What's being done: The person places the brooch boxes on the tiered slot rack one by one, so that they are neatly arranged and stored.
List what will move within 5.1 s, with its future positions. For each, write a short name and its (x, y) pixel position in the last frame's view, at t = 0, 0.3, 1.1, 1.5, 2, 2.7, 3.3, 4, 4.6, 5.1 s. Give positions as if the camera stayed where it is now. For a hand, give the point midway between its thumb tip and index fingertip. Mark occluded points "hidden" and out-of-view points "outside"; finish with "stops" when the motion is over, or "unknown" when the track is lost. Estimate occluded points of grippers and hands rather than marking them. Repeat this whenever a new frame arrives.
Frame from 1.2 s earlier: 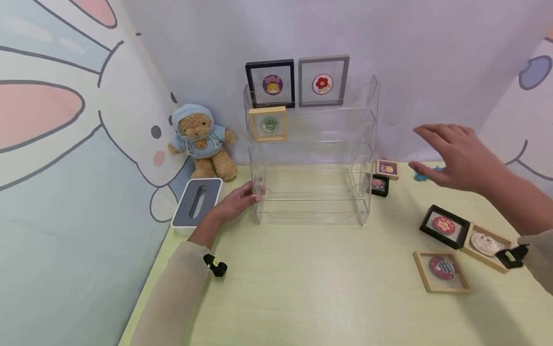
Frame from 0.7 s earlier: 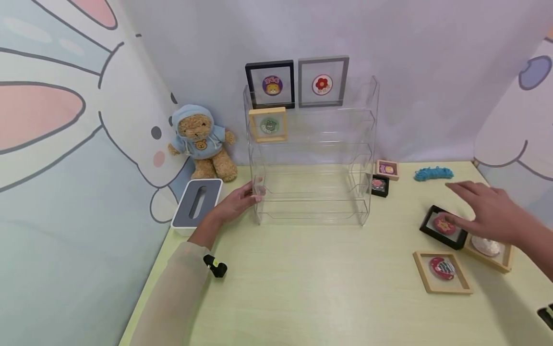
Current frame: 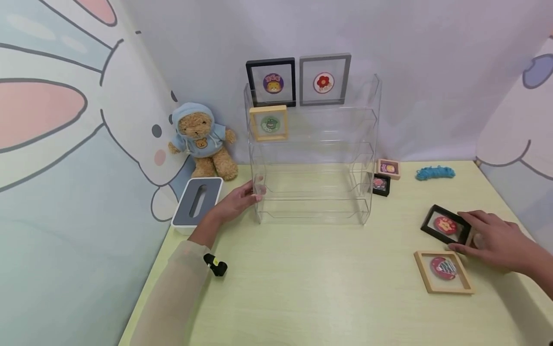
black square frame box with red star brooch: (446, 226) (446, 226) (447, 220) (449, 218) (448, 201) (436, 166) (402, 138) (356, 107) (314, 115) (315, 117)
right hand: (462, 233) (460, 234) (460, 229) (464, 227) (460, 212) (454, 171) (419, 137) (367, 107) (323, 108) (328, 111)

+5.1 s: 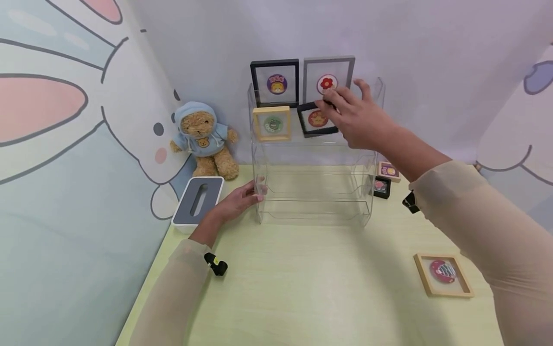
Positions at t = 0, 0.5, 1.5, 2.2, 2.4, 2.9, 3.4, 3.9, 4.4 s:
right hand: (332, 113) (332, 115) (366, 125) (417, 168) (434, 189) (471, 228) (493, 255) (500, 253) (499, 255)

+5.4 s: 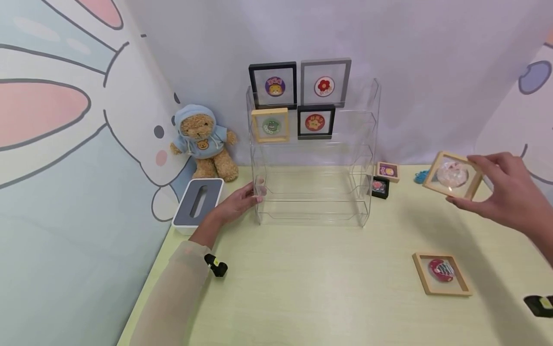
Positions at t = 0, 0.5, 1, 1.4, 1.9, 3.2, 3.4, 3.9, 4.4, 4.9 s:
wooden frame box with white brooch: (453, 176) (425, 150) (394, 135) (374, 134) (337, 136) (279, 151) stops
right hand: (472, 184) (442, 155) (407, 137) (383, 137) (345, 138) (285, 149) (283, 149) (288, 152) stops

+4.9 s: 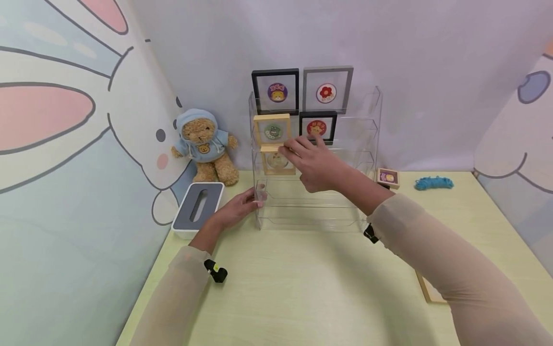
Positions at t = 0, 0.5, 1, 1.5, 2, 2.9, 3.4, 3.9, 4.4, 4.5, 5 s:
wooden frame box with pink striped brooch: (430, 289) (430, 289) (430, 289) (430, 289) (430, 289) (430, 289) (447, 280) (442, 266) (432, 236) (432, 230) (427, 196)
right hand: (291, 159) (294, 158) (335, 161) (389, 179) (427, 217) (441, 281) (443, 290) (443, 276) (442, 249) (443, 242) (443, 204)

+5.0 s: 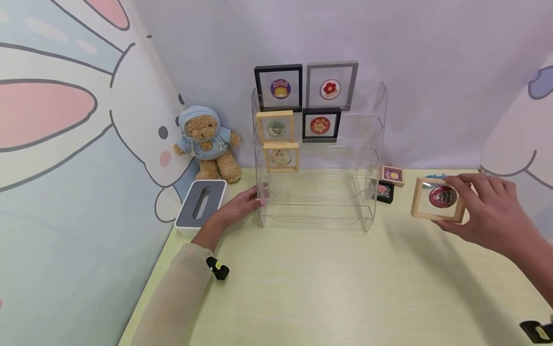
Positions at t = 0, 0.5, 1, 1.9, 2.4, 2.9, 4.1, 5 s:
wooden frame box with pink striped brooch: (439, 199) (416, 178) (374, 155) (325, 150) (321, 151) (319, 153) (317, 157) (322, 157)
right hand: (450, 203) (426, 178) (383, 155) (332, 149) (328, 152) (326, 153) (326, 159) (339, 152)

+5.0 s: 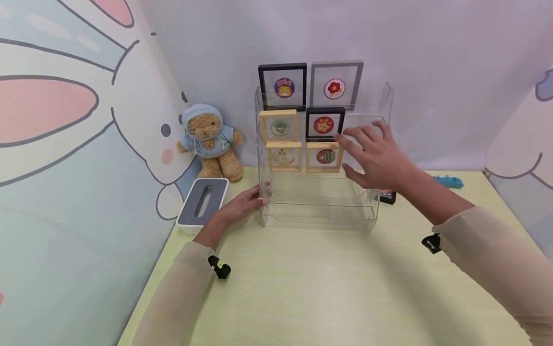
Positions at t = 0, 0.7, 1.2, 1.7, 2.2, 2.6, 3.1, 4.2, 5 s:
small black box with pink brooch: (387, 196) (387, 196) (387, 196) (388, 192) (387, 191) (388, 192) (397, 186) (421, 156) (367, 164)
right hand: (342, 152) (401, 138) (401, 175) (391, 193) (388, 194) (389, 193) (401, 189) (427, 156) (370, 164)

